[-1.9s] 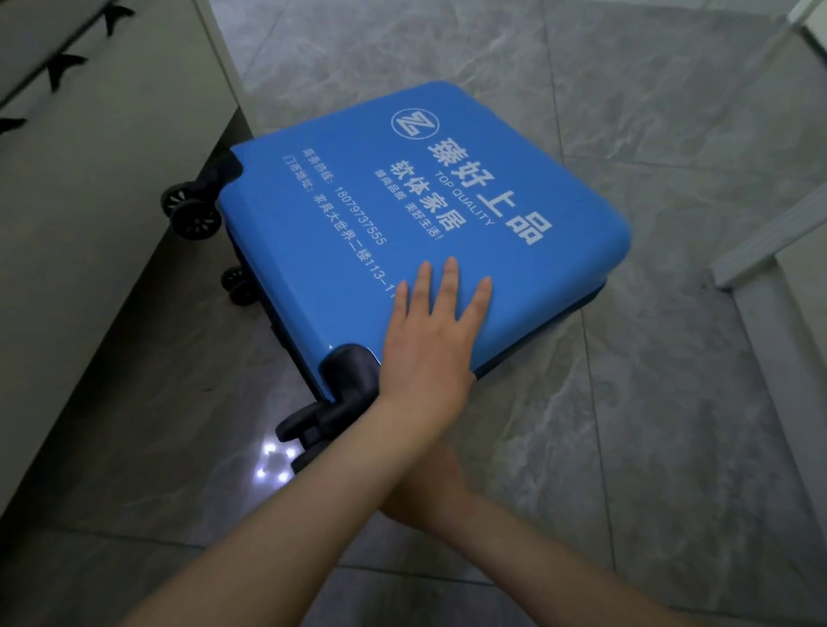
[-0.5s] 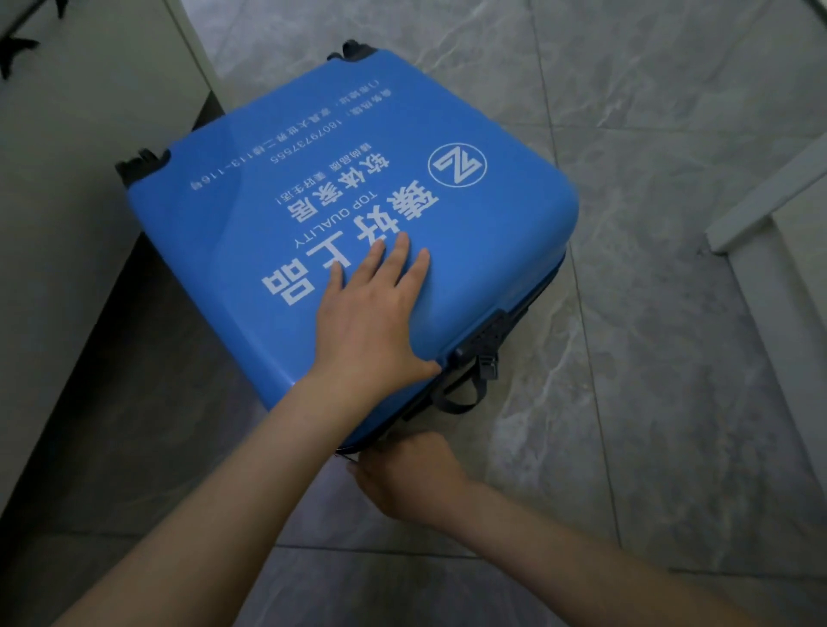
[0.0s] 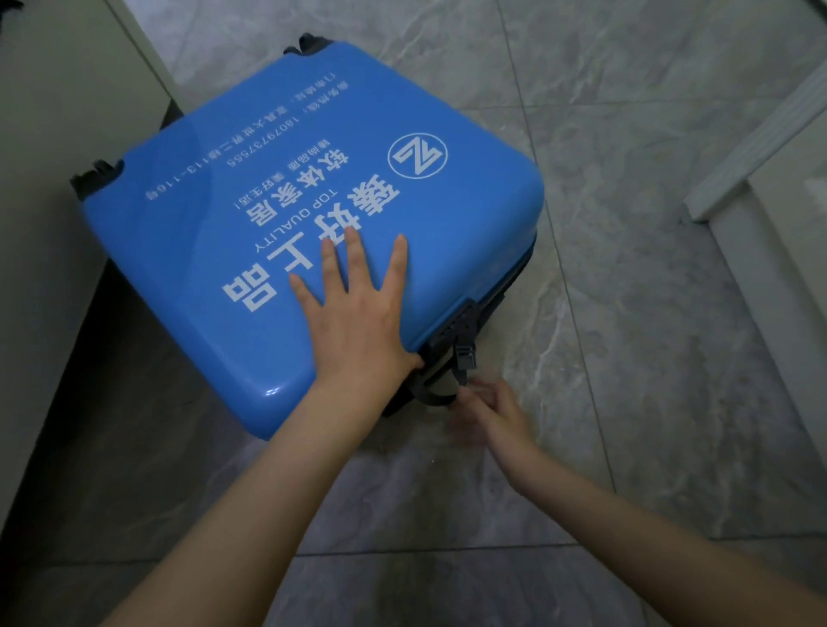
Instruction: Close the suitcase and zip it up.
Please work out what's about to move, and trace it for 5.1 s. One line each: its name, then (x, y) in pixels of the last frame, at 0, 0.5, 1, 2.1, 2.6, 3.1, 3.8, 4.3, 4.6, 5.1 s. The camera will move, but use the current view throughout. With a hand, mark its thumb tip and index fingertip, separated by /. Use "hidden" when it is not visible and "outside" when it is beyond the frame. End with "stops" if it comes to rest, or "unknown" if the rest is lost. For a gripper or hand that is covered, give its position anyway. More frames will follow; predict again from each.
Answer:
blue hard-shell suitcase: (317, 226) (324, 231) (324, 222) (320, 207) (304, 205) (298, 204) (306, 198) (309, 196) (308, 208) (309, 205)
left hand: (428, 359)/(397, 231) (418, 343)/(372, 165) (418, 339)/(374, 175) (411, 288)/(361, 181) (393, 346)/(350, 223) (397, 334)/(352, 215) (394, 314)/(348, 210) (387, 325)/(364, 216) (375, 336)/(353, 225) (370, 307)/(401, 261)
right hand: (457, 389)/(464, 381) (454, 329)/(469, 296) (461, 343)/(465, 313) (343, 455)/(355, 430) (334, 423)/(316, 440) (349, 419)/(352, 440) (283, 461)/(294, 450) (292, 451)/(299, 456) (434, 351)/(442, 340) (434, 344)/(435, 331)

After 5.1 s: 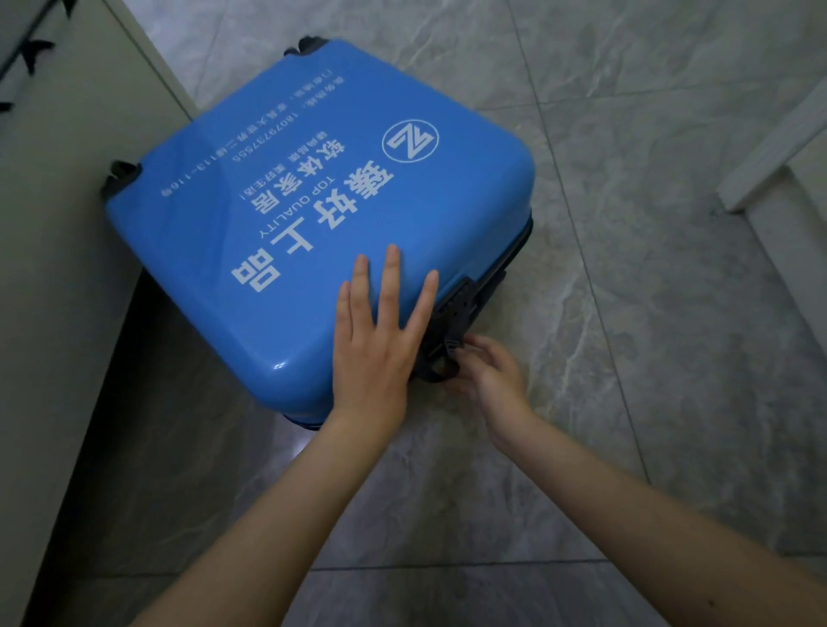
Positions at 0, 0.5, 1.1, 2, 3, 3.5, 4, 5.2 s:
blue hard-shell suitcase: (326, 220) (327, 212) (323, 201) (312, 197) (299, 192) (312, 210) (330, 232) (359, 206)
left hand: (390, 318)/(419, 270) (445, 273)/(437, 207) (523, 224)/(548, 161) (497, 209)/(521, 142) (495, 212)/(520, 133) (495, 259)/(520, 187) (311, 245)/(280, 207) (353, 279)/(275, 280)
right hand: (456, 352)/(457, 339) (450, 326)/(446, 313) (451, 332)/(445, 308) (453, 272)/(472, 261) (422, 288)/(419, 292) (407, 429)/(382, 383) (405, 473)/(405, 461) (389, 411)/(406, 432)

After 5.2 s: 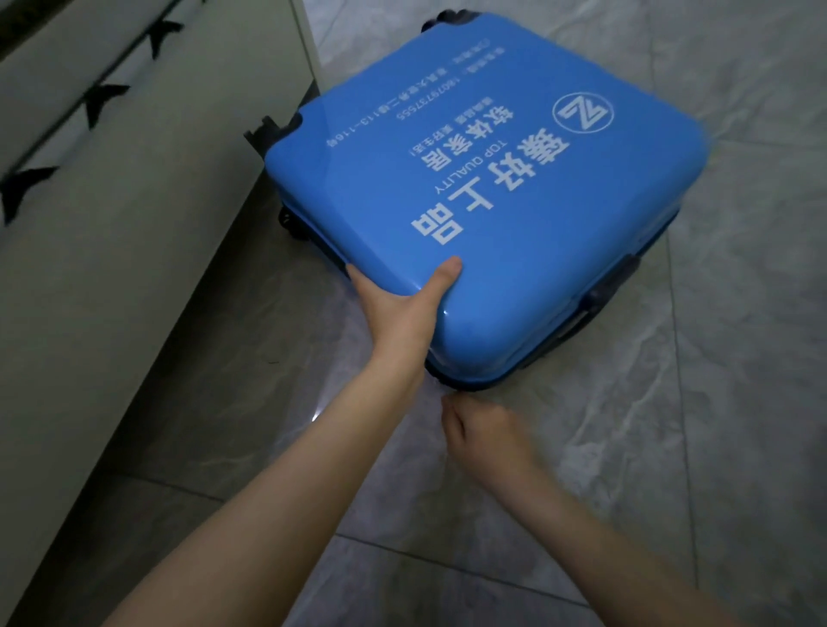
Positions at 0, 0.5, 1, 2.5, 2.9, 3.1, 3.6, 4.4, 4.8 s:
blue hard-shell suitcase: (485, 194) (495, 199) (495, 185) (499, 253) (496, 233) (491, 225) (481, 215) (461, 226) (465, 233)
left hand: (464, 265)/(377, 247) (478, 267)/(377, 252) (472, 240)/(379, 222) (664, 380)/(629, 268) (641, 340)/(618, 241) (631, 314)/(608, 233) (584, 374)/(611, 269) (326, 293)/(332, 272) (256, 289)/(268, 279)
right hand: (449, 403)/(461, 429) (450, 450)/(461, 450) (436, 436)/(446, 438) unknown

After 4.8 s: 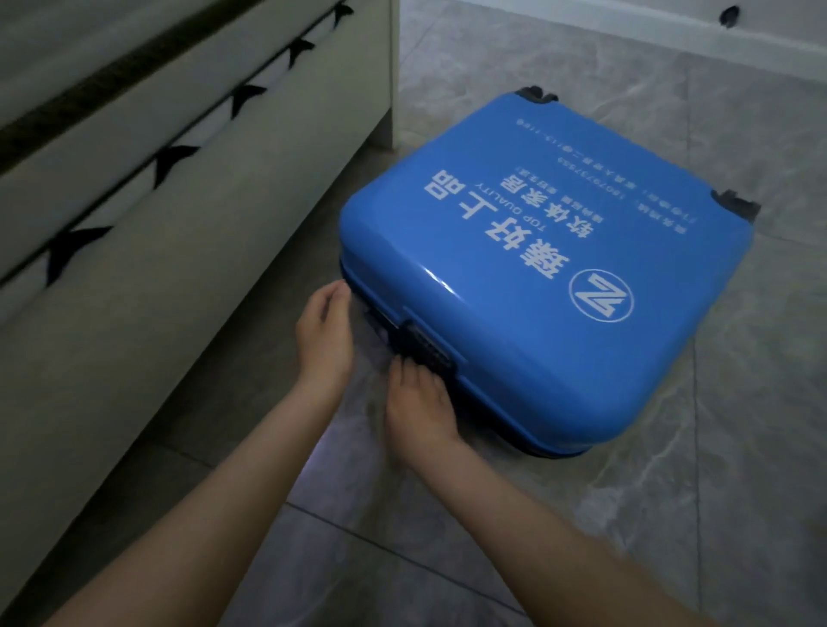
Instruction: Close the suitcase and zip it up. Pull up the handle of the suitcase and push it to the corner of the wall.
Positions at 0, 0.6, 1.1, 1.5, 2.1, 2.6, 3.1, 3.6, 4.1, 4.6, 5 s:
blue hard-shell suitcase: (543, 271) (559, 270) (741, 101) (715, 184) (720, 156) outside hidden hidden hidden hidden outside
left hand: (342, 287)/(352, 279) (341, 272)/(345, 256) (593, 28)/outside outside outside unknown
right hand: (398, 386)/(400, 345) (434, 370)/(424, 356) outside outside (794, 57)/(805, 21) unknown

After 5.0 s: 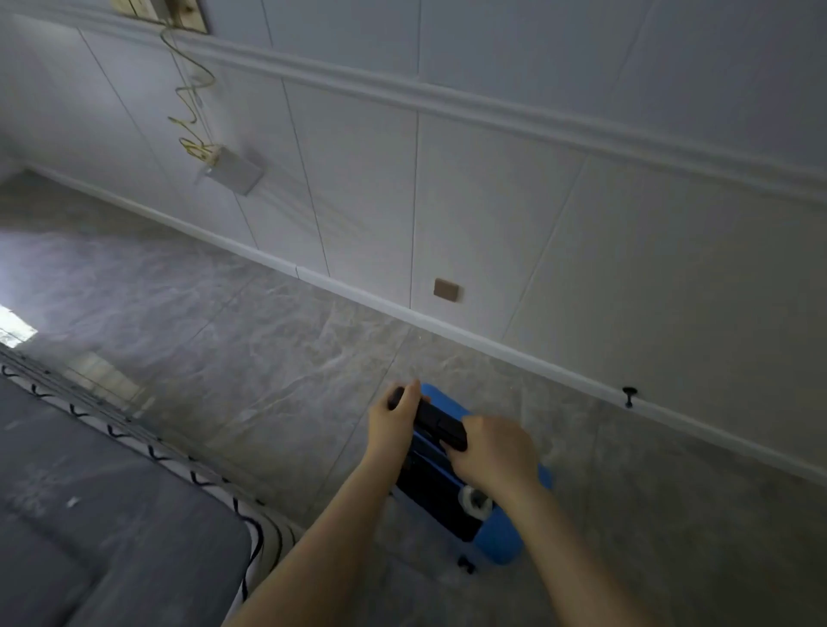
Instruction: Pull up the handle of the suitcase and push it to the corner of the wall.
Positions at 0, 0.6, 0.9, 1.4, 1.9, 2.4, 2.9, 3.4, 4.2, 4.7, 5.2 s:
blue hard-shell suitcase: (465, 485) (340, 296) (276, 241) (182, 204) (66, 176) outside outside outside outside outside outside
left hand: (413, 382)/(422, 402) (321, 240)/(315, 257) (250, 199)/(251, 215) (99, 209)/(130, 221) outside/(1, 198) outside outside outside outside outside outside
right hand: (444, 437)/(462, 448) (344, 272)/(355, 274) (279, 223)/(289, 219) (163, 177)/(175, 182) (40, 144)/(52, 148) outside outside outside outside outside outside

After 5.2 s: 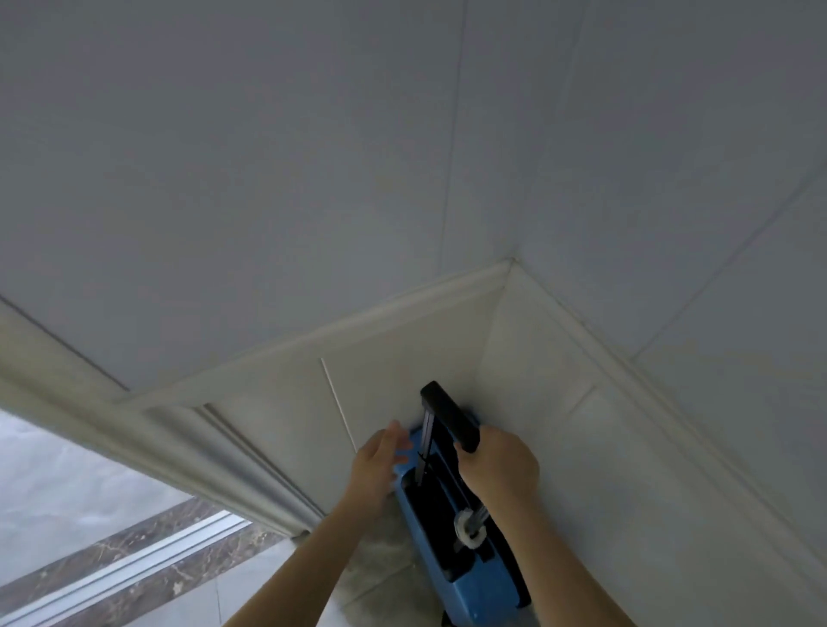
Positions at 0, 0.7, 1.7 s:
blue hard-shell suitcase: (459, 530) (484, 542) (467, 520)
left hand: (394, 422)/(411, 435) (480, 458)/(466, 441) (437, 528)/(430, 510)
right hand: (458, 436)/(470, 450) (515, 493)/(509, 482) (499, 566)/(493, 573)

